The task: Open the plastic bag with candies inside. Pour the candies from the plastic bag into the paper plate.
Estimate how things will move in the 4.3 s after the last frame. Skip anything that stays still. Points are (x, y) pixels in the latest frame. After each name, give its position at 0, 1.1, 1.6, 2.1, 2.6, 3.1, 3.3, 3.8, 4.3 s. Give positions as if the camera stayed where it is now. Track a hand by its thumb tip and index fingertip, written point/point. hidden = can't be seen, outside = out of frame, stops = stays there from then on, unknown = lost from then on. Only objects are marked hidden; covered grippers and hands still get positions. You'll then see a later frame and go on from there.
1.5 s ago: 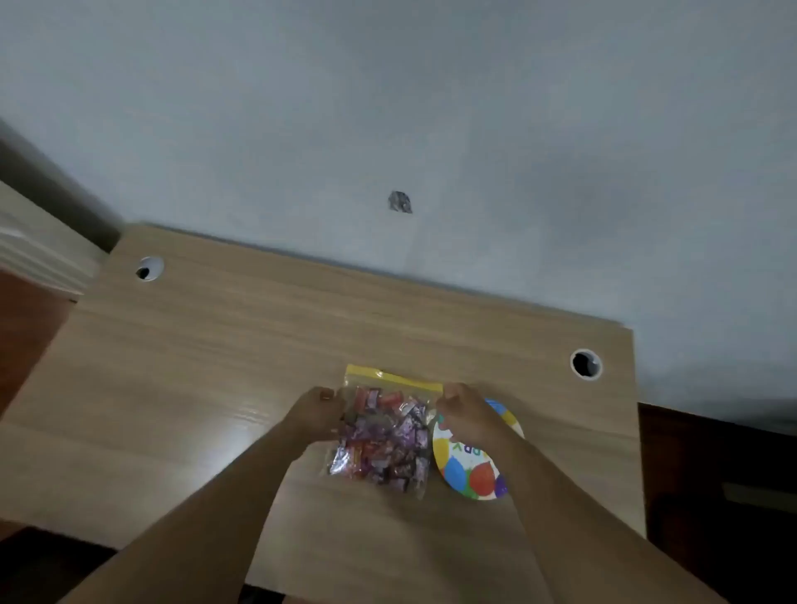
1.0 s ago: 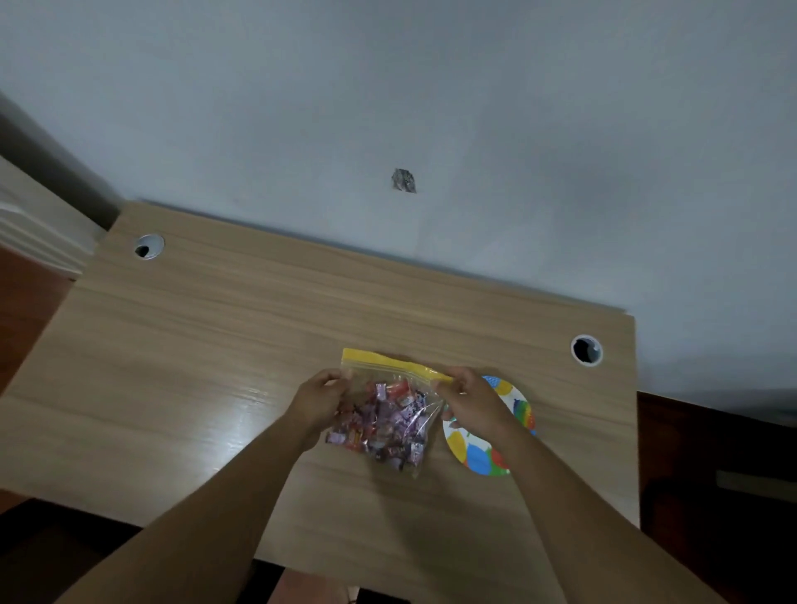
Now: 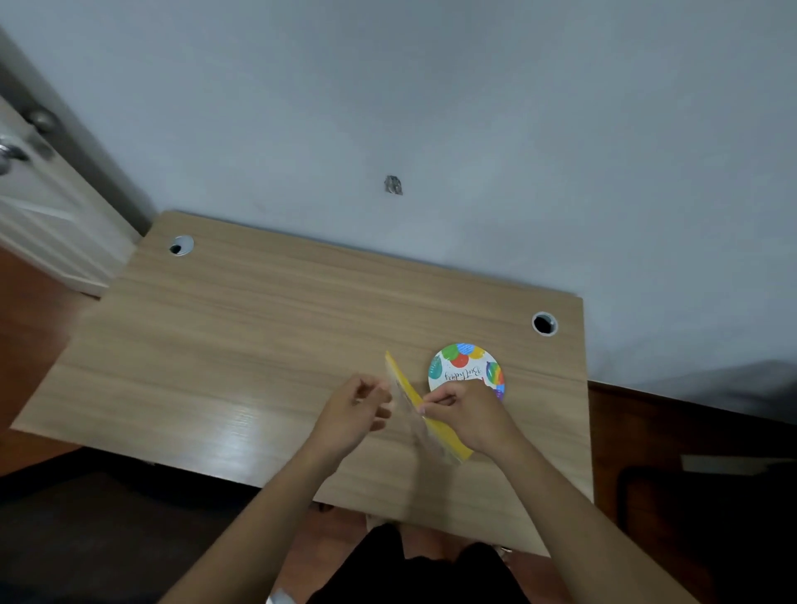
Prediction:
clear zip bag with yellow seal: (422, 415) (422, 410) (428, 404) (459, 421) (472, 380) (478, 396) (478, 411) (476, 423) (477, 426)
pile of wrapped candies: hidden (416, 434) (429, 405) (467, 413) (464, 415) (479, 427) (480, 439) stops
left hand: (384, 385)/(385, 392) (392, 403)/(412, 420) (376, 414)/(373, 426) (416, 423)/(418, 355) (436, 375)/(455, 387) (451, 379)/(451, 386) (454, 393)/(453, 401) (452, 397)/(447, 408) (453, 406)/(453, 427)
right hand: (422, 411)/(423, 409) (455, 397)/(457, 403) (477, 380)/(485, 387) (474, 378)/(480, 380) (555, 333)/(515, 346) (500, 385)/(488, 395) (501, 384)/(483, 398) (491, 402)/(476, 416) (496, 394)/(479, 414)

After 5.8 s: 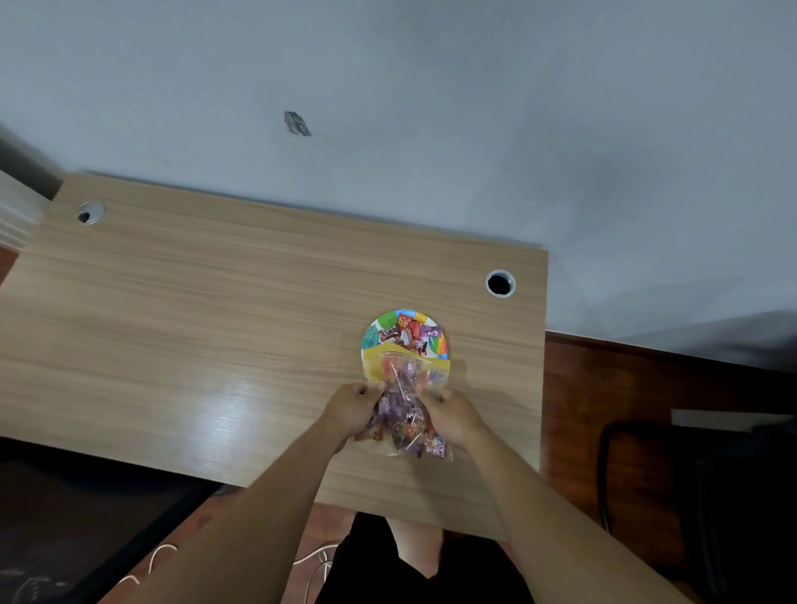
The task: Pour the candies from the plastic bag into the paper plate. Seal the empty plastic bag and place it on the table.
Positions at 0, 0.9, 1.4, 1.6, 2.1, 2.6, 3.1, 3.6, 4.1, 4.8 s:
clear zip bag with yellow seal: (406, 401) (405, 407) (402, 407) (401, 404) (399, 400) (398, 394) (395, 394) (392, 391) (371, 356) (291, 309)
pile of wrapped candies: (406, 399) (405, 363) (406, 349) (406, 346) (407, 345) (405, 352) stops
left hand: (383, 381)/(378, 406) (384, 391)/(388, 405) (382, 400)/(383, 411) (380, 397)/(380, 407) (377, 385)/(372, 399) (377, 379)/(371, 401) (373, 382)/(371, 401) (363, 382)/(371, 390) (320, 331)/(330, 335) (272, 286)/(273, 297)
right hand: (418, 387)/(424, 416) (420, 387)/(425, 420) (416, 396)/(415, 414) (415, 393)/(411, 406) (414, 394)/(407, 404) (416, 386)/(410, 388) (410, 384)/(408, 393) (419, 385)/(412, 391) (408, 354)/(401, 351) (290, 309)/(311, 284)

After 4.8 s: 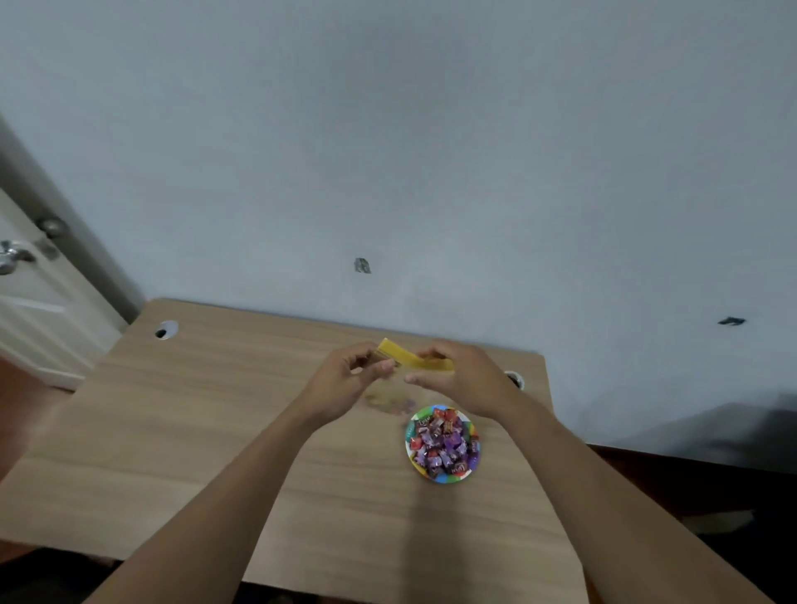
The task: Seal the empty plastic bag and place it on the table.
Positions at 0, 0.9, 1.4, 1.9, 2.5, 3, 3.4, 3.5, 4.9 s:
clear zip bag with yellow seal: (402, 380) (388, 380) (387, 381) (388, 368) (379, 378) (362, 387) (351, 390) (346, 395) (343, 421)
left hand: (388, 365)/(387, 373) (366, 338)/(366, 345) (360, 336)/(362, 345) (344, 319)/(347, 330) (322, 334)/(329, 343) (303, 344)/(309, 356) (289, 357)/(294, 366) (283, 362)/(288, 372) (292, 391)/(299, 388)
right hand: (408, 377)/(415, 362) (367, 342)/(376, 348) (376, 353)/(388, 355) (400, 360)/(413, 365) (398, 379)/(424, 387) (379, 387)/(416, 385) (374, 391)/(402, 390) (374, 393)/(395, 392) (432, 409)/(427, 406)

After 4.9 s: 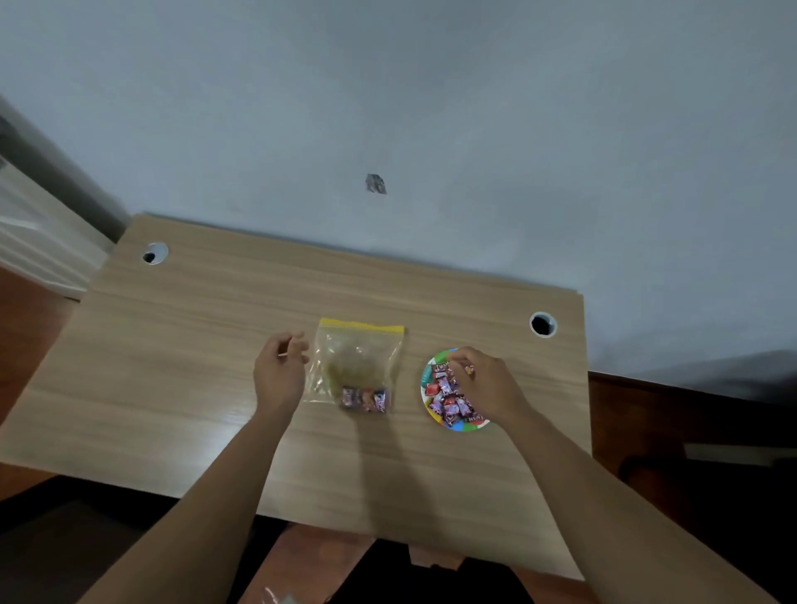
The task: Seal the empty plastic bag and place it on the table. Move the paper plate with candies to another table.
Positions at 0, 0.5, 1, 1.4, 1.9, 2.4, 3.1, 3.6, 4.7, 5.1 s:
colorful birthday paper plate: (458, 390) (458, 390) (458, 389) (462, 394) (496, 409) (594, 486) outside outside outside outside
pile of wrapped candies: (453, 392) (453, 392) (458, 388) (463, 393) (497, 408) (598, 487) outside outside outside outside
left hand: (295, 342)/(303, 336) (399, 373)/(401, 374) (420, 388)/(422, 383) (419, 394)/(421, 391) (450, 393)/(455, 392) (545, 452)/(550, 451) outside outside outside outside
right hand: (455, 365)/(449, 360) (514, 398)/(513, 402) (495, 398)/(494, 400) (503, 403)/(501, 405) (543, 432)/(541, 431) (655, 533)/(648, 534) outside outside outside outside

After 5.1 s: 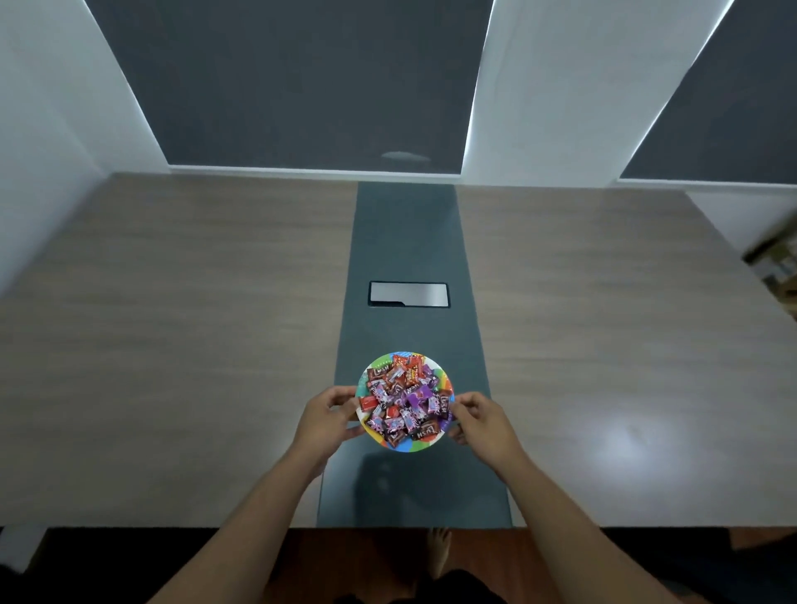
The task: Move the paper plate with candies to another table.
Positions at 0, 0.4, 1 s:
colorful birthday paper plate: (405, 401) (423, 344) (414, 298)
pile of wrapped candies: (405, 400) (422, 343) (414, 296)
left hand: (357, 398)/(363, 396) (381, 343)/(386, 341) (379, 295)/(383, 295)
right hand: (452, 403)/(453, 412) (464, 346)/(465, 353) (445, 300)/(445, 305)

